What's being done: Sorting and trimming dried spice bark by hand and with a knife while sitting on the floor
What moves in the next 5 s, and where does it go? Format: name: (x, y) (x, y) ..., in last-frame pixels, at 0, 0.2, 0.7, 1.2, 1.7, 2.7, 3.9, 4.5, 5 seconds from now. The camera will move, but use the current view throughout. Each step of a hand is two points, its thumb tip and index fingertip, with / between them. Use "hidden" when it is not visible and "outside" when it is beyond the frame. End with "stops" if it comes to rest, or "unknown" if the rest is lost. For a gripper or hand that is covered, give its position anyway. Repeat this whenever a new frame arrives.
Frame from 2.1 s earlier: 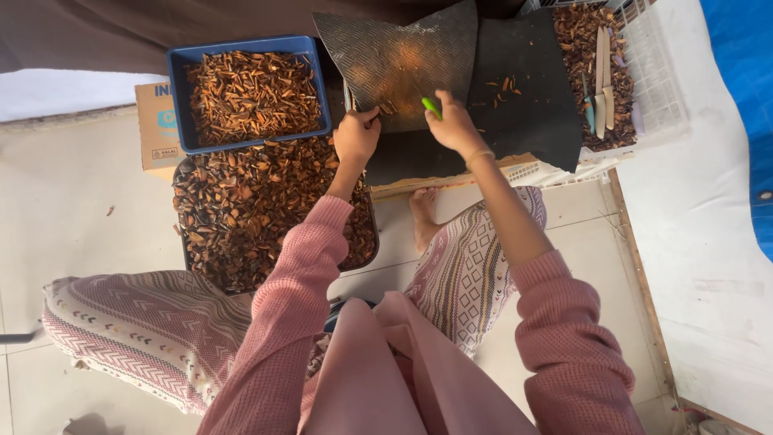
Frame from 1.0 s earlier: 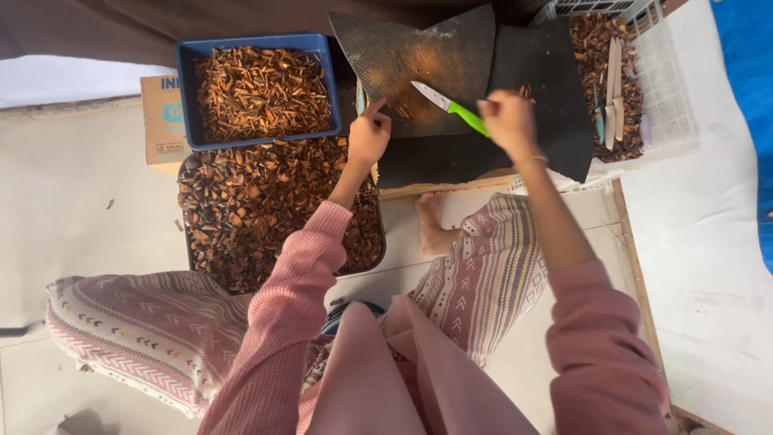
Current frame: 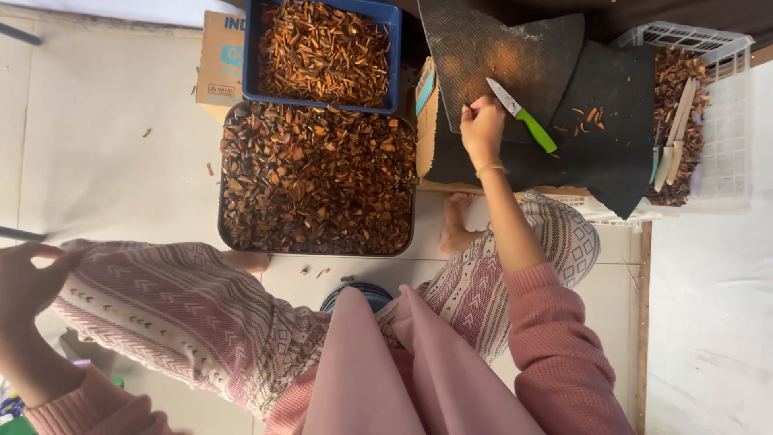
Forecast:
handful of dried bark pieces: (472, 110) (451, 114) (368, 129) (251, 158) (237, 166) (261, 174) (257, 173) (242, 171) (239, 168)
left hand: (98, 238)/(65, 245) (87, 213)/(61, 217) (206, 134)/(220, 126) (254, 142)/(268, 147) (225, 138)/(232, 142) (255, 154)/(265, 149) (245, 151)/(257, 156) (242, 154)/(247, 134) (239, 150)/(244, 129)
right hand: (466, 108)/(471, 113) (466, 113)/(469, 112) (365, 123)/(364, 119) (230, 146)/(228, 143) (328, 173)/(337, 170) (314, 192)/(310, 188) (259, 155)/(257, 147) (296, 183)/(286, 180) (297, 177)/(299, 179)

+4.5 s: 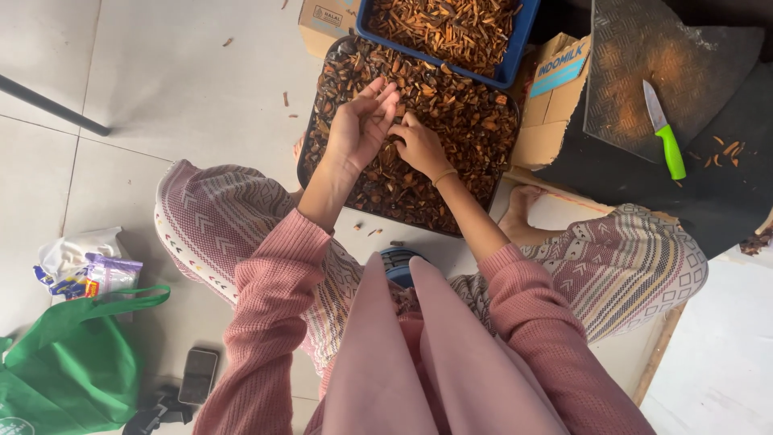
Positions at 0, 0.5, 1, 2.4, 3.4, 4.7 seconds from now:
handful of dried bark pieces: (368, 121) (373, 119) (382, 130) (378, 123) (389, 134) (414, 133)
left hand: (378, 103)/(384, 80) (383, 100)/(391, 76) (379, 97)/(405, 88) (384, 103)/(390, 71) (402, 109)/(412, 101) (421, 104)/(438, 105)
right hand: (400, 141)/(391, 135) (402, 134)/(403, 137) (420, 127)/(417, 123) (427, 128)/(425, 131) (461, 159)/(460, 160) (461, 185)/(463, 183)

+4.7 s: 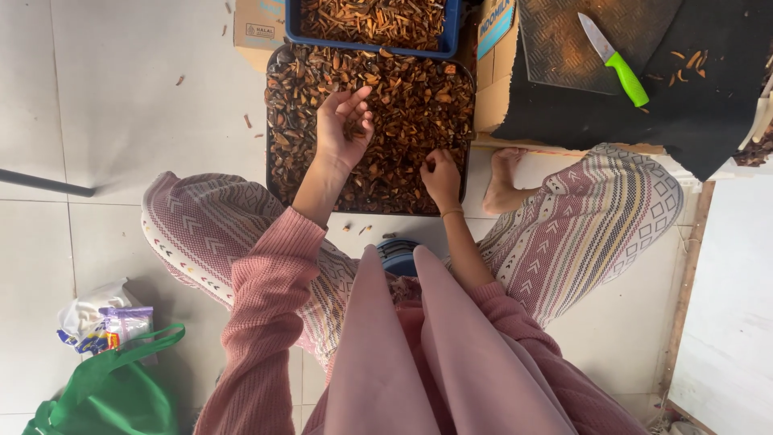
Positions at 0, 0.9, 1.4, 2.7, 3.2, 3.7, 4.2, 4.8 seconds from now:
handful of dried bark pieces: (351, 124) (365, 123) (377, 126) (369, 123) (367, 123) (376, 132) (294, 91) (267, 88)
left hand: (349, 93)/(367, 90) (365, 91)/(385, 88) (384, 96)/(394, 107) (370, 96)/(380, 103) (367, 96)/(380, 100) (380, 103)/(397, 106) (292, 52)/(302, 45) (261, 60)/(265, 31)
right hand: (425, 164)/(428, 161) (425, 141)/(427, 146) (421, 103)/(423, 109) (404, 151)/(399, 146) (401, 151)/(402, 150) (380, 131)/(380, 124) (400, 86)/(407, 81) (366, 86)/(376, 69)

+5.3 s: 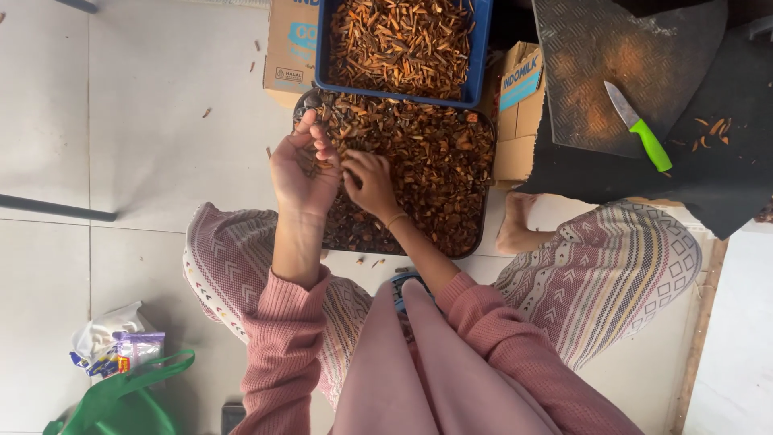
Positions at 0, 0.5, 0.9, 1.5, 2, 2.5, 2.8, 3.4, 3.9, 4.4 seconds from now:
handful of dried bark pieces: (312, 161) (312, 164) (316, 169) (321, 171) (321, 178) (320, 182) (320, 183) (323, 179) (324, 192) (377, 195)
left hand: (307, 137)/(314, 114) (315, 145)/(317, 112) (322, 151)/(320, 123) (321, 147)/(323, 128) (316, 141)/(321, 138) (321, 147)/(321, 142) (320, 149)/(320, 144) (323, 147)/(322, 140) (320, 162)/(328, 154) (376, 166)/(392, 167)
right hand: (344, 173)/(341, 167) (347, 230)/(342, 217) (401, 178)/(396, 168) (414, 167)/(413, 164) (393, 191)/(387, 189) (376, 204)/(377, 198) (373, 198)/(375, 199) (380, 213)/(379, 209) (396, 199)/(393, 194) (403, 192)/(401, 186)

